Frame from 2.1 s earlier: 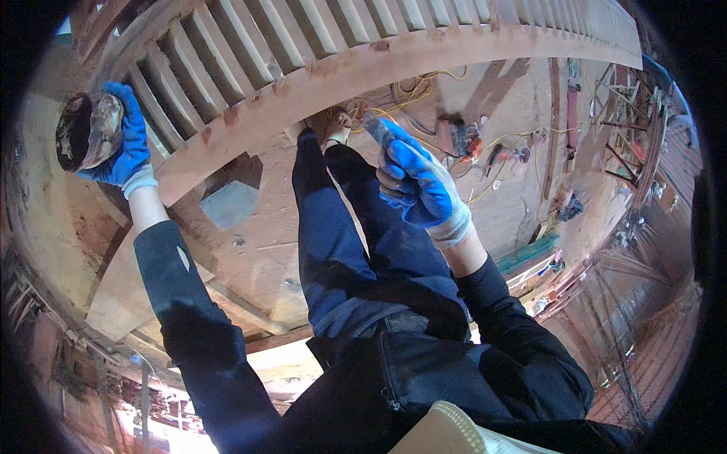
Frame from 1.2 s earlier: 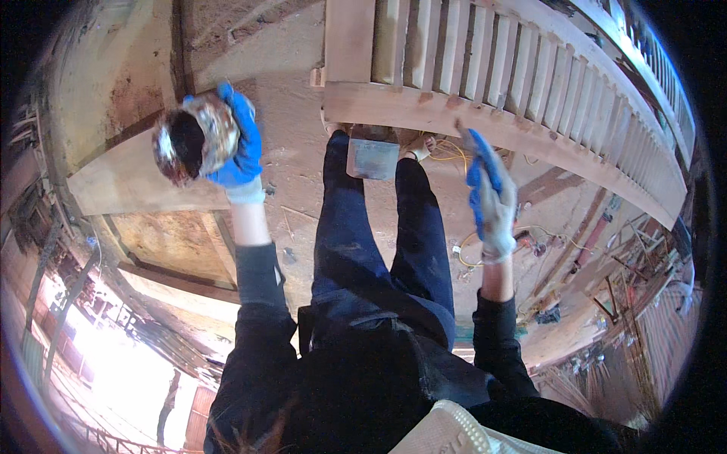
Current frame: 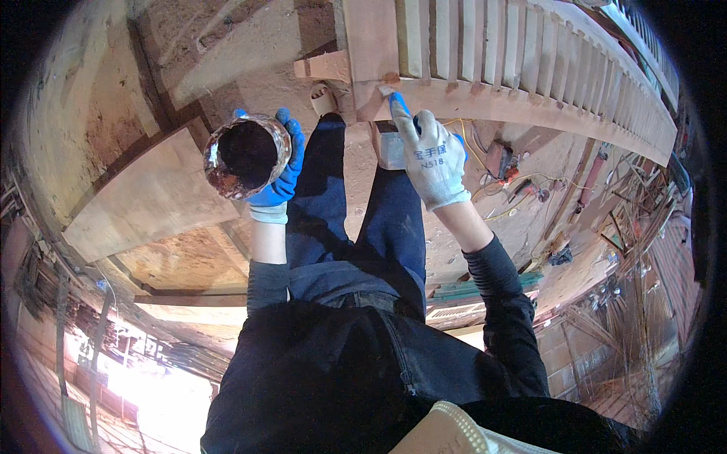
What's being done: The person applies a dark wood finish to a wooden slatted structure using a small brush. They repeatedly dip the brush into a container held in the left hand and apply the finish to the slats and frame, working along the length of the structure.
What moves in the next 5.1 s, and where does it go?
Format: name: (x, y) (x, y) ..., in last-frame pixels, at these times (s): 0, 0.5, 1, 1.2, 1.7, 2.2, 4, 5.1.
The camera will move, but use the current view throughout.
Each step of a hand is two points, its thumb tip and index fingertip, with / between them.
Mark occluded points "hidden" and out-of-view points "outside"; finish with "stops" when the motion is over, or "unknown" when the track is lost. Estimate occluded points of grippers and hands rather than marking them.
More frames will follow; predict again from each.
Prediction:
round tub of dark wood filler: (247, 154) (241, 151) (243, 154) (244, 152) (241, 152) (243, 153) (244, 150) (235, 145)
small metal putty knife: (389, 93) (400, 79) (384, 90) (379, 93) (377, 83) (362, 100) (380, 110) outside
left hand: (234, 139)/(241, 114) (230, 139)/(236, 113) (230, 140)/(238, 113) (231, 140)/(238, 113) (229, 142)/(236, 115) (229, 141)/(238, 115) (232, 134)/(243, 107) (214, 133)/(225, 104)
right hand: (412, 131)/(398, 93) (420, 127)/(406, 87) (399, 133)/(389, 93) (399, 134)/(389, 93) (394, 129)/(382, 91) (386, 136)/(370, 97) (401, 150)/(391, 107) (418, 22)/outside

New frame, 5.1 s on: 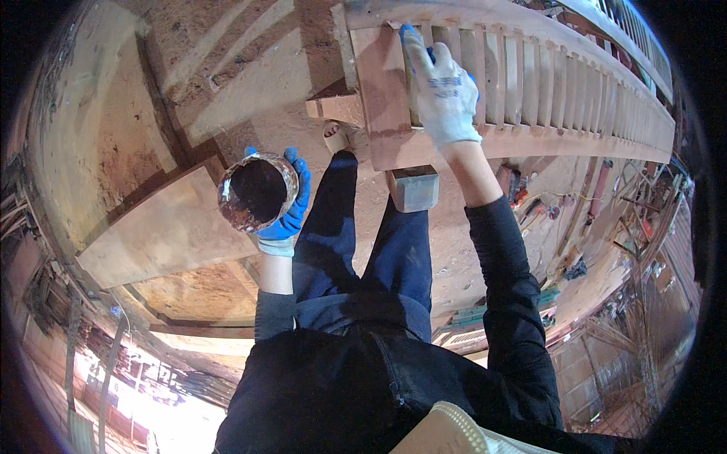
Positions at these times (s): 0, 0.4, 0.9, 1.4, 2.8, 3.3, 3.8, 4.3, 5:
round tub of dark wood filler: (258, 192) (256, 183) (268, 186) (265, 189) (294, 167) (296, 157) (312, 135) (313, 150) (298, 147)
small metal putty knife: (396, 27) (405, 24) (385, 41) (385, 33) (408, 27) (388, 43) (347, 142) (321, 146) (377, 142)
left hand: (237, 180)/(247, 152) (238, 171)/(247, 145) (250, 173)/(261, 147) (243, 179)/(256, 151) (267, 147)/(280, 122) (265, 143)/(286, 115) (241, 146)/(294, 95) (254, 154)/(303, 102) (273, 143)/(306, 118)
right hand: (423, 67)/(407, 33) (433, 64)/(414, 28) (426, 69)/(396, 39) (415, 76)/(390, 46) (434, 65)/(414, 28) (420, 76)/(396, 42) (377, 153)/(358, 120) (336, 159)/(333, 149) (407, 132)/(399, 123)

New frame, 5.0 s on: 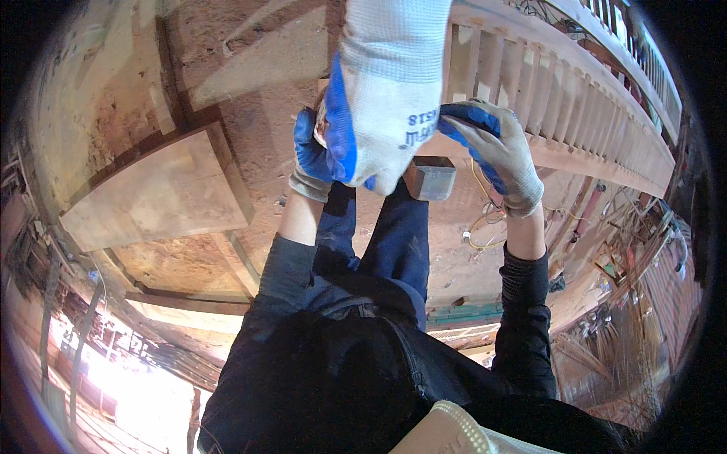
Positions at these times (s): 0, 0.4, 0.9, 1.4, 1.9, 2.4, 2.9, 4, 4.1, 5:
round tub of dark wood filler: (323, 120) (397, 115) (382, 108) (381, 112) (360, 87) (322, 107) (322, 123) (318, 123) (321, 121) (323, 119)
small metal putty knife: (420, 126) (443, 130) (433, 129) (433, 140) (445, 157) (466, 53) (418, 28) (425, 19) (428, 21) (442, 23)
left hand: (297, 113)/(336, 92) (316, 107)/(351, 83) (314, 87)/(355, 66) (314, 99)/(352, 79) (291, 82)/(337, 52) (261, 97)/(320, 63) (266, 125)/(303, 85) (272, 109)/(308, 85) (265, 115)/(308, 80) (260, 118)/(308, 80)
right hand: (449, 123)/(440, 113) (473, 132)/(458, 127) (466, 127)/(457, 120) (460, 143)/(450, 135) (462, 154)/(451, 151) (483, 72)/(472, 55) (437, 60)/(427, 36) (442, 53)/(434, 28) (443, 56)/(437, 31) (463, 58)/(449, 28)

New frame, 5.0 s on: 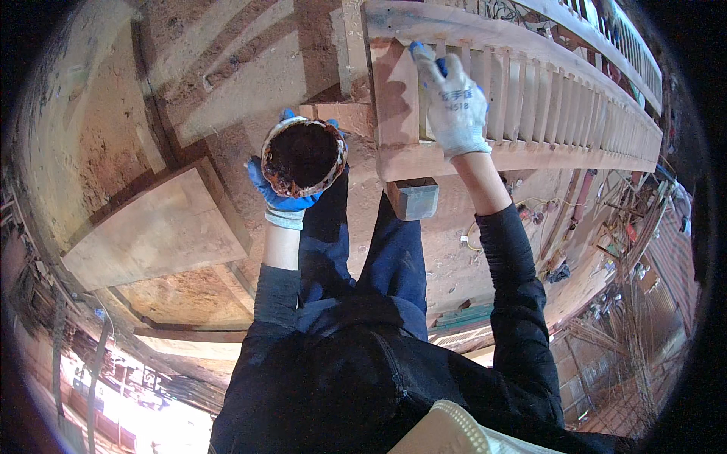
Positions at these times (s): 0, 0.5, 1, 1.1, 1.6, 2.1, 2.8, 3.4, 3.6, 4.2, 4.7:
small metal putty knife: (408, 44) (393, 44) (395, 25) (389, 42) (409, 33) (400, 12) (401, 23) (399, 17) (397, 16) (401, 24) (403, 24)
left hand: (244, 162)/(285, 119) (249, 158)/(283, 122) (257, 153)/(302, 125) (254, 157)/(296, 124) (243, 163)/(282, 121) (246, 163)/(284, 120) (244, 172)/(284, 120) (242, 171)/(281, 123) (245, 169)/(286, 118) (244, 171)/(284, 121) (241, 180)/(276, 127)
right hand: (432, 77)/(415, 48) (416, 84)/(400, 53) (424, 61)/(403, 32) (421, 73)/(400, 45) (427, 73)/(416, 40) (428, 52)/(407, 15) (433, 62)/(413, 24) (427, 56)/(406, 22) (425, 60)/(404, 25) (429, 67)/(412, 32) (425, 65)/(410, 30)

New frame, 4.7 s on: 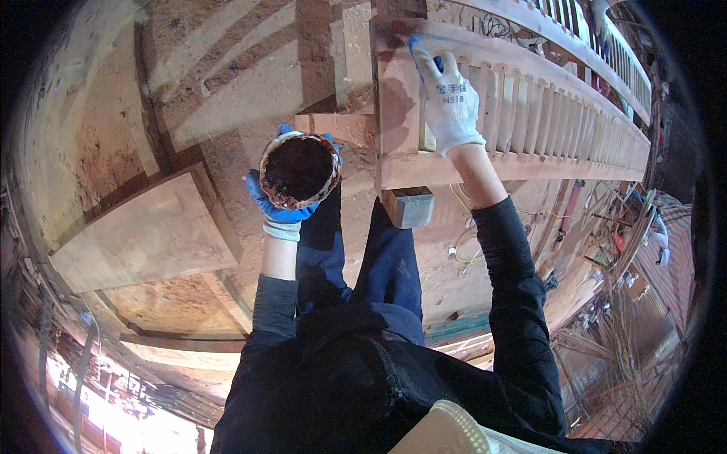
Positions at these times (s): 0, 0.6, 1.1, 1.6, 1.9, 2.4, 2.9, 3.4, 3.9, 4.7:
small metal putty knife: (408, 39) (415, 33) (421, 21) (417, 35) (407, 38) (418, 31) (412, 46) (410, 45) (408, 52) (416, 48)
left hand: (244, 182)/(280, 132) (247, 174)/(283, 133) (239, 176)/(285, 132) (246, 177)/(284, 131) (247, 175)/(285, 132) (252, 176)/(288, 133) (254, 166)/(289, 134) (248, 174)/(288, 128) (250, 168)/(287, 132) (251, 168)/(287, 130)
right hand: (427, 78)/(415, 45) (439, 37)/(424, 35) (438, 38)/(431, 18) (438, 67)/(424, 39) (431, 71)/(415, 44) (440, 64)/(424, 36) (434, 80)/(421, 49) (430, 80)/(417, 49) (430, 84)/(415, 54) (440, 82)/(420, 50)

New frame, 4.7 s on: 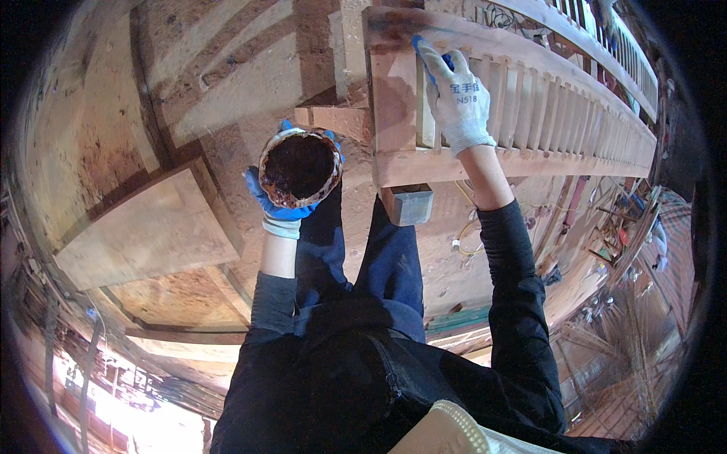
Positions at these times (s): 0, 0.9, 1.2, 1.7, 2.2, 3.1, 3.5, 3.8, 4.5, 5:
round tub of dark wood filler: (300, 167) (332, 184) (316, 183) (316, 184) (323, 173) (351, 108) (352, 105) (349, 104) (332, 116) (303, 113)
small metal putty knife: (412, 40) (400, 50) (407, 42) (397, 57) (473, 139) (418, 46) (412, 43) (414, 44) (504, 160) (523, 192)
left hand: (245, 168)/(282, 128) (297, 161)/(316, 132) (262, 174)/(309, 135) (285, 158)/(300, 136) (300, 142)/(347, 124) (319, 113)/(364, 73) (306, 122)/(363, 71) (305, 121)/(354, 71) (316, 113)/(342, 76) (296, 123)/(318, 73)
right hand: (439, 76)/(418, 43) (428, 86)/(413, 61) (435, 79)/(413, 51) (435, 94)/(411, 64) (483, 161)/(483, 135) (456, 77)/(438, 58) (462, 54)/(442, 38) (454, 47)/(446, 26) (516, 178)/(502, 160) (533, 203)/(520, 188)

